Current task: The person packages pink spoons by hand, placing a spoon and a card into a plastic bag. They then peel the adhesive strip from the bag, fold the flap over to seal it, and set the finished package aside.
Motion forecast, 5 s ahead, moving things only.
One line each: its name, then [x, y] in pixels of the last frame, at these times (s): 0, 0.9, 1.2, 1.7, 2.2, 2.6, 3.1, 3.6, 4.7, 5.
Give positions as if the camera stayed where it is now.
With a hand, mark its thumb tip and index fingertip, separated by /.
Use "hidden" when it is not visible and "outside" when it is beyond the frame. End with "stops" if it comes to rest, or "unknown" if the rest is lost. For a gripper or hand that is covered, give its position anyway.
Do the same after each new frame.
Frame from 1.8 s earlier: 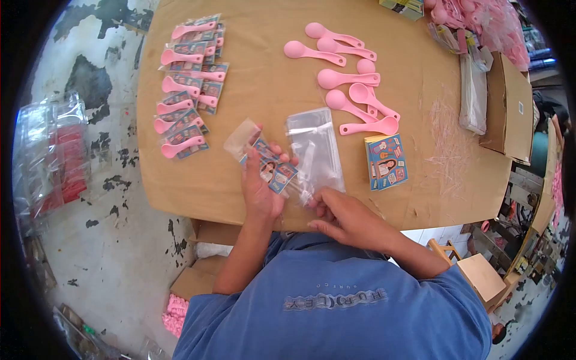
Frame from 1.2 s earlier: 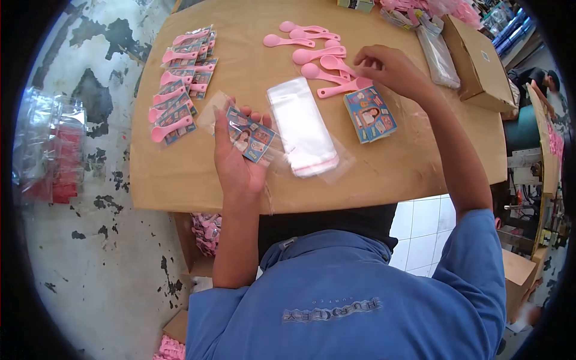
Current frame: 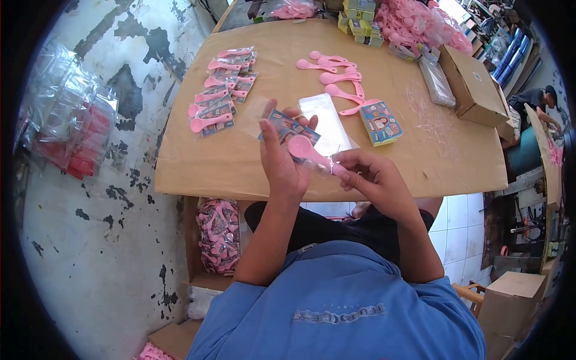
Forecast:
pink plastic spoon: [315, 157] [289, 134] [290, 131] [297, 119] [332, 129] [339, 163] [335, 173] [339, 169] [336, 170] [333, 168]
blue printed card: [290, 134] [299, 141] [299, 140] [303, 129] [336, 141] [337, 156] [336, 168] [341, 167] [336, 167] [333, 165]
clear plastic bag: [292, 137] [302, 144] [304, 144] [306, 132] [339, 150] [337, 149] [336, 158] [342, 160] [338, 161] [334, 161]
left hand: [258, 123]/[274, 103] [288, 125]/[298, 109] [292, 124]/[303, 109] [300, 106]/[317, 96] [327, 115]/[348, 112] [344, 134]/[339, 116] [343, 148]/[328, 111] [348, 145]/[341, 122] [344, 147]/[340, 133] [340, 145]/[338, 132]
right hand: [342, 173]/[337, 161] [317, 160]/[329, 145] [320, 159]/[330, 140] [388, 131]/[393, 105] [353, 141]/[339, 129] [344, 147]/[348, 112] [345, 119]/[344, 104] [396, 98]/[401, 89] [401, 94]/[397, 91] [437, 94]/[436, 83]

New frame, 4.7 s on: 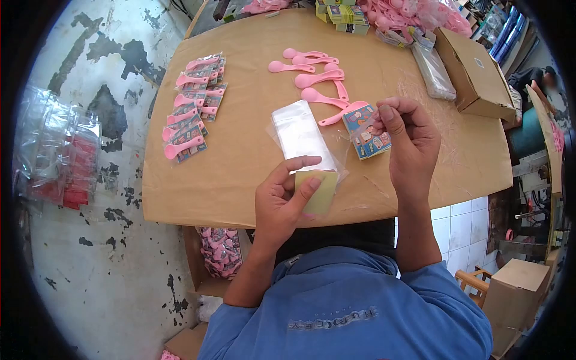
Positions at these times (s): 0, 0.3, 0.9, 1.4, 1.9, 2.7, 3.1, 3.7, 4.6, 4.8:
pink plastic spoon: [314, 199] [311, 197] [322, 182] [330, 188] [324, 179] [186, 153] [190, 157] stops
blue printed card: [316, 192] [313, 190] [322, 177] [330, 184] [325, 177] [188, 152] [195, 154] stops
clear plastic bag: [317, 185] [313, 185] [322, 175] [330, 184] [324, 177] [187, 152] [192, 156] stops
blue printed card: [366, 131] [366, 131] [366, 131] [366, 131] [366, 131] [366, 131] [367, 131] [393, 119] [367, 146] [334, 155]
clear plastic bag: hidden hidden hidden hidden hidden hidden [304, 148] [288, 144] [268, 154] [272, 155]
left hand: [317, 178]/[314, 159] [313, 176]/[312, 157] [316, 171]/[314, 152] [300, 176]/[303, 169] [312, 177]/[308, 151] [182, 166]/[178, 149] [257, 166]/[250, 167] [279, 145]/[277, 150] [265, 148]/[267, 141] [265, 141]/[266, 133]
right hand: [388, 109]/[382, 103] [436, 102]/[434, 86] [337, 162]/[333, 154] [350, 168]/[342, 169] [338, 169]/[337, 143] [392, 134]/[395, 130] [376, 134]/[389, 131] [399, 122]/[402, 127] [381, 153]/[375, 148] [350, 163]/[347, 156]

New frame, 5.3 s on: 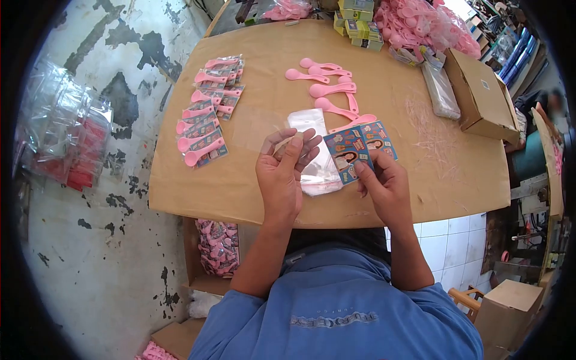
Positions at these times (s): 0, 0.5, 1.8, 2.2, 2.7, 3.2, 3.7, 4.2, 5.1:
pink plastic spoon: [330, 88] [330, 88] [330, 88] [330, 88] [330, 88] [331, 88] [344, 131] [296, 171] [296, 158]
blue printed card: [349, 155] [348, 164] [329, 165] [311, 177] [292, 161] [264, 165] [230, 159] [271, 160] [302, 169]
clear plastic bag: [295, 151] [299, 147] [319, 160] [308, 178] [291, 160] [262, 164] [232, 159] [272, 166] [305, 176]
left hand: [296, 139]/[294, 130] [317, 147]/[316, 139] [333, 169]/[329, 149] [298, 154]/[274, 116] [285, 141]/[286, 120] [244, 143]/[253, 129] [197, 151]/[207, 130] [239, 149]/[256, 126] [287, 137]/[310, 127]
right hand: [357, 165]/[354, 164] [367, 167]/[369, 162] [351, 174]/[353, 166] [329, 182]/[329, 179] [322, 184]/[329, 160] [351, 86]/[346, 77] [361, 143]/[353, 137] [329, 193]/[325, 171] [337, 176]/[320, 168]

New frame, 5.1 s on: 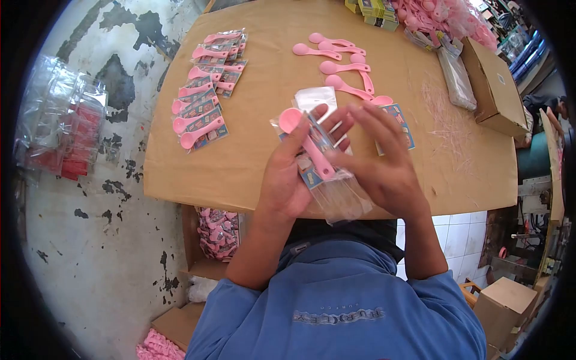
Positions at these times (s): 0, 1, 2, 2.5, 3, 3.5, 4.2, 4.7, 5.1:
pink plastic spoon: [305, 140] [336, 191] [342, 175] [344, 167] [339, 174] [345, 156] [191, 105] stops
blue printed card: [312, 154] [339, 182] [334, 171] [341, 167] [338, 171] [346, 158] [197, 104] stops
clear plastic bag: [318, 163] [340, 172] [334, 164] [340, 165] [338, 172] [346, 158] [194, 104] stops
blue printed card: [396, 128] [396, 128] [396, 128] [396, 128] [396, 128] [396, 128] [391, 130] [424, 116] [370, 135]
clear plastic bag: hidden hidden hidden hidden hidden hidden [325, 131] [294, 122] [286, 126]
left hand: [298, 117]/[323, 106] [356, 161]/[346, 115] [346, 146]/[343, 130] [333, 145]/[335, 132] [310, 156]/[312, 146] [325, 165]/[326, 141] [314, 140]/[297, 140] [279, 126]/[281, 130] [284, 128]/[282, 115]
right hand: [355, 164]/[337, 154] [366, 127]/[370, 113] [370, 146]/[369, 137] [378, 141]/[374, 134] [372, 161]/[367, 155] [357, 164]/[378, 144] [394, 130]/[404, 132] [427, 114]/[425, 116] [375, 142]/[374, 135]

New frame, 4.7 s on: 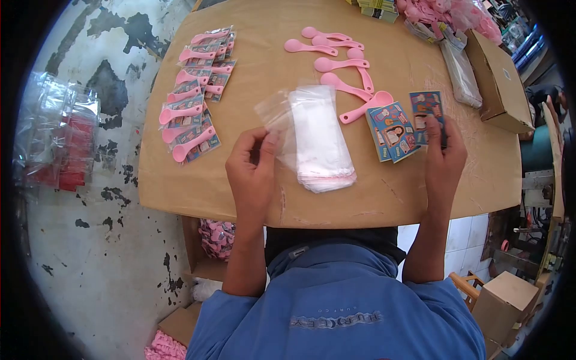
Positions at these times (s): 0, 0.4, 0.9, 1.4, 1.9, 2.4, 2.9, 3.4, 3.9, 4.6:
pink plastic spoon: [339, 64] [339, 64] [339, 64] [339, 64] [339, 64] [339, 64] [339, 64] [340, 60] [347, 145] [282, 145]
blue printed card: [428, 118] [369, 142] [340, 159] [331, 160] [310, 151] [308, 171] [269, 157] [232, 165] [219, 151] [289, 158]
clear plastic bag: [286, 129] [277, 135] [275, 141] [294, 149] [285, 138] [306, 173] [268, 163] [231, 170] [220, 154] [297, 164]
left hand: [270, 135]/[273, 137] [275, 138]/[272, 123] [280, 141]/[279, 129] [300, 147]/[300, 130] [313, 168]/[308, 141] [289, 154]/[268, 103] [252, 138]/[257, 111] [203, 154]/[214, 131] [180, 148]/[192, 120] [254, 139]/[282, 112]
right hand: [432, 117]/[430, 119] [375, 153]/[375, 144] [347, 170]/[345, 165] [343, 177]/[341, 164] [330, 166]/[334, 160] [328, 184]/[334, 178] [342, 184]/[344, 178] [362, 63]/[354, 52] [374, 167]/[368, 158] [322, 185]/[334, 152]

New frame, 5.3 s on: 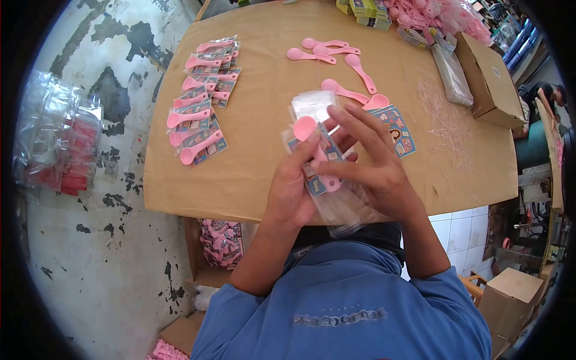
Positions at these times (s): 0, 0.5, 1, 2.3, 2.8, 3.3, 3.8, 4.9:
pink plastic spoon: [316, 151] [338, 169] [338, 170] [334, 165] [342, 168] [343, 176] [345, 166] [171, 104]
blue printed card: [317, 162] [332, 177] [335, 180] [332, 172] [342, 176] [342, 182] [346, 173] [174, 105]
clear plastic bag: [324, 175] [333, 168] [336, 168] [332, 167] [341, 171] [342, 181] [345, 171] [172, 104]
left hand: [311, 132]/[334, 122] [338, 150]/[336, 126] [342, 157]/[329, 118] [332, 156]/[330, 136] [325, 155]/[326, 140] [315, 169]/[315, 164] [334, 178]/[331, 144] [300, 143]/[290, 146]
right hand: [345, 166]/[320, 160] [345, 167]/[349, 125] [353, 133]/[355, 113] [358, 151]/[354, 147] [368, 151]/[363, 143] [369, 167]/[368, 165] [353, 161]/[368, 129] [402, 123]/[408, 132]

